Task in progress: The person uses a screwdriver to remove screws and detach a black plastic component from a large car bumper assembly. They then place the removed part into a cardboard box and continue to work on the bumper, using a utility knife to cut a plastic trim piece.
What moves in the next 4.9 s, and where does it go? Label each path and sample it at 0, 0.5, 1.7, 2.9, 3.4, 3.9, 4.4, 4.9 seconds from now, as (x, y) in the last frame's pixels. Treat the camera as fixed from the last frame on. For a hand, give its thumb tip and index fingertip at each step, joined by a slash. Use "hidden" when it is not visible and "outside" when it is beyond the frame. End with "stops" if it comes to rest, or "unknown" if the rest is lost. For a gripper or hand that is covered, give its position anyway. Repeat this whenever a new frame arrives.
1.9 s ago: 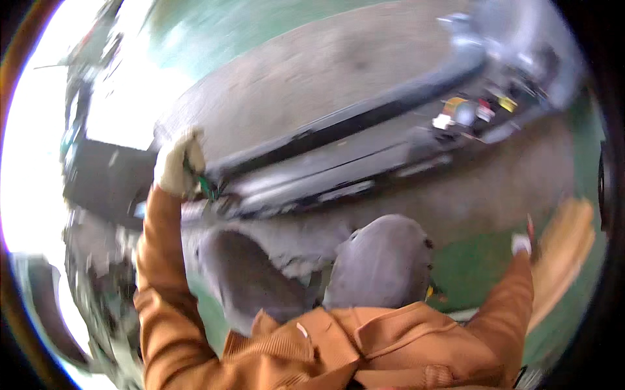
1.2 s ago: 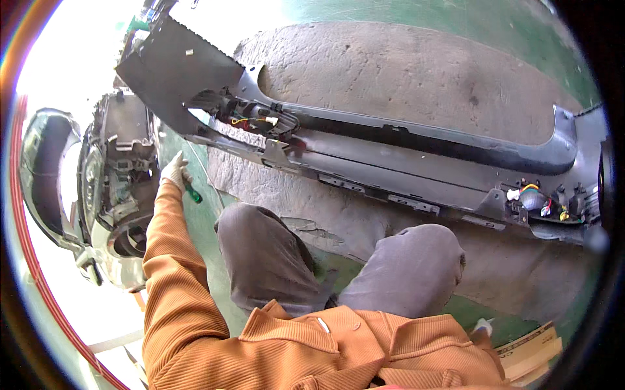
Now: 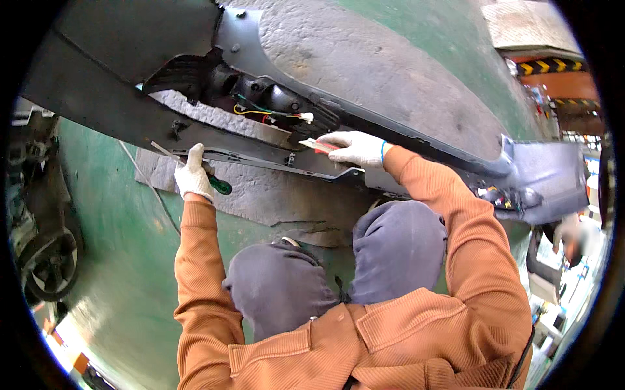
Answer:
large black car bumper: (391, 151) (373, 142) (377, 145) (366, 140) (361, 140) (359, 149) (337, 150) (320, 147)
green-handled screwdriver: (195, 169) (194, 183) (194, 181) (196, 178) (197, 177) (200, 177) (205, 168) (206, 163)
red utility knife: (320, 147) (307, 156) (307, 157) (282, 163) (279, 162) (328, 94) (200, 120) (189, 127)
left hand: (198, 143)/(196, 146) (193, 161)/(195, 165) (193, 158)/(197, 164) (196, 156)/(199, 160) (198, 157)/(199, 160) (198, 157)/(200, 161) (206, 150)/(207, 152) (211, 149)/(210, 149)
right hand: (333, 155)/(320, 139) (314, 160)/(305, 153) (314, 164)/(307, 151) (294, 161)/(287, 155) (292, 160)/(284, 157) (333, 110)/(333, 97) (206, 123)/(203, 113) (194, 130)/(192, 122)

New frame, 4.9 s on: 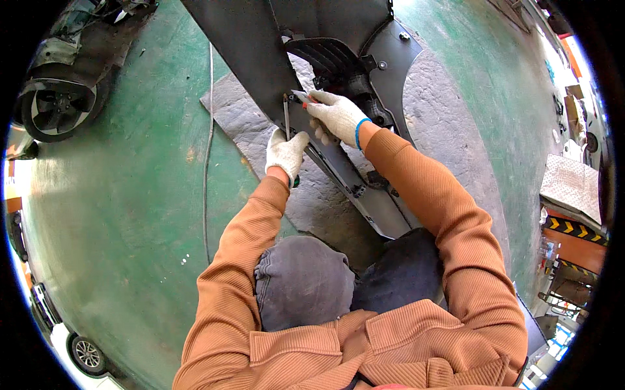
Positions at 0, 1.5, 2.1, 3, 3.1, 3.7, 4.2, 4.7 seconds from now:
large black car bumper: (395, 200) (378, 203) (378, 194) (427, 217) (425, 221) (427, 246) (439, 260) (425, 230)
green-handled screwdriver: (289, 141) (283, 145) (287, 145) (277, 146) (276, 149) (259, 142) (256, 125) (278, 107)
red utility knife: (307, 101) (299, 105) (298, 92) (472, 175) (475, 191) stops
left hand: (305, 134)/(301, 133) (300, 130)/(296, 133) (304, 128)/(298, 131) (297, 122)/(286, 134) (295, 121)/(282, 135) (286, 108)/(268, 125) (294, 82)/(277, 96) (311, 81)/(287, 99)
right hand: (309, 107)/(306, 98) (295, 108)/(293, 110) (300, 95)/(297, 95) (456, 178)/(462, 171) (444, 183)/(448, 175) (420, 229)/(418, 219) (393, 251)/(388, 240) (394, 256)/(386, 245)

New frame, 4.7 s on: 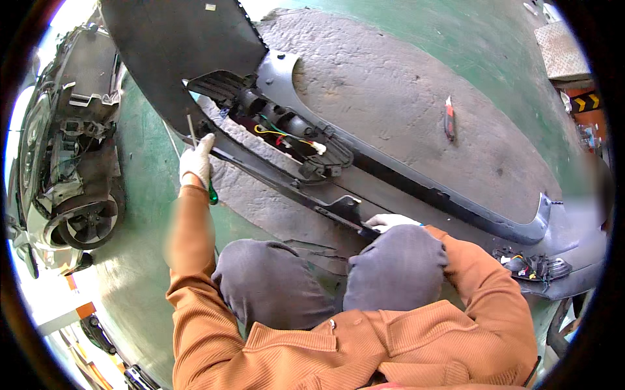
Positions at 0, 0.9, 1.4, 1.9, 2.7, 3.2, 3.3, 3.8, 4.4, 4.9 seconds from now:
large black car bumper: (391, 195) (374, 191) stops
green-handled screwdriver: (202, 163) (216, 143) (264, 146) (316, 101) (364, 147) (366, 154) (356, 157) (340, 156) (337, 156) (348, 156)
black lamp housing with wires: (273, 122) (273, 122) (273, 122) (273, 122) (277, 126) (269, 134) (265, 139) (258, 146) (257, 149) (257, 162)
left hand: (211, 133)/(208, 153) (175, 129)/(228, 115) (255, 152)/(277, 127) (282, 147)/(285, 132) (226, 79)/(213, 69) (207, 73)/(194, 66) (202, 85)/(191, 75) (203, 88)/(194, 77) (133, 74)/(126, 85) (255, 170)/(257, 136)
right hand: (374, 234)/(368, 226) (233, 189)/(259, 172) (257, 173)/(268, 151) (304, 131)/(314, 128) (348, 169)/(348, 169) (345, 173)/(343, 178) (341, 179)/(339, 184) (328, 178)/(330, 185) (330, 178)/(334, 181) (334, 178)/(338, 178)

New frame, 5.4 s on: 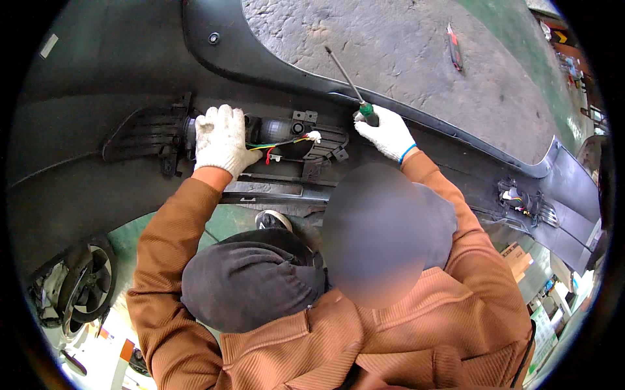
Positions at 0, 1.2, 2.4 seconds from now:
green-handled screwdriver: (361, 101) (304, 102) (320, 105)
left hand: (255, 154)/(237, 120) (257, 148)/(244, 120) (308, 113)/(316, 110)
right hand: (357, 126)/(359, 120) (315, 123)/(321, 106) (340, 96)/(339, 83)

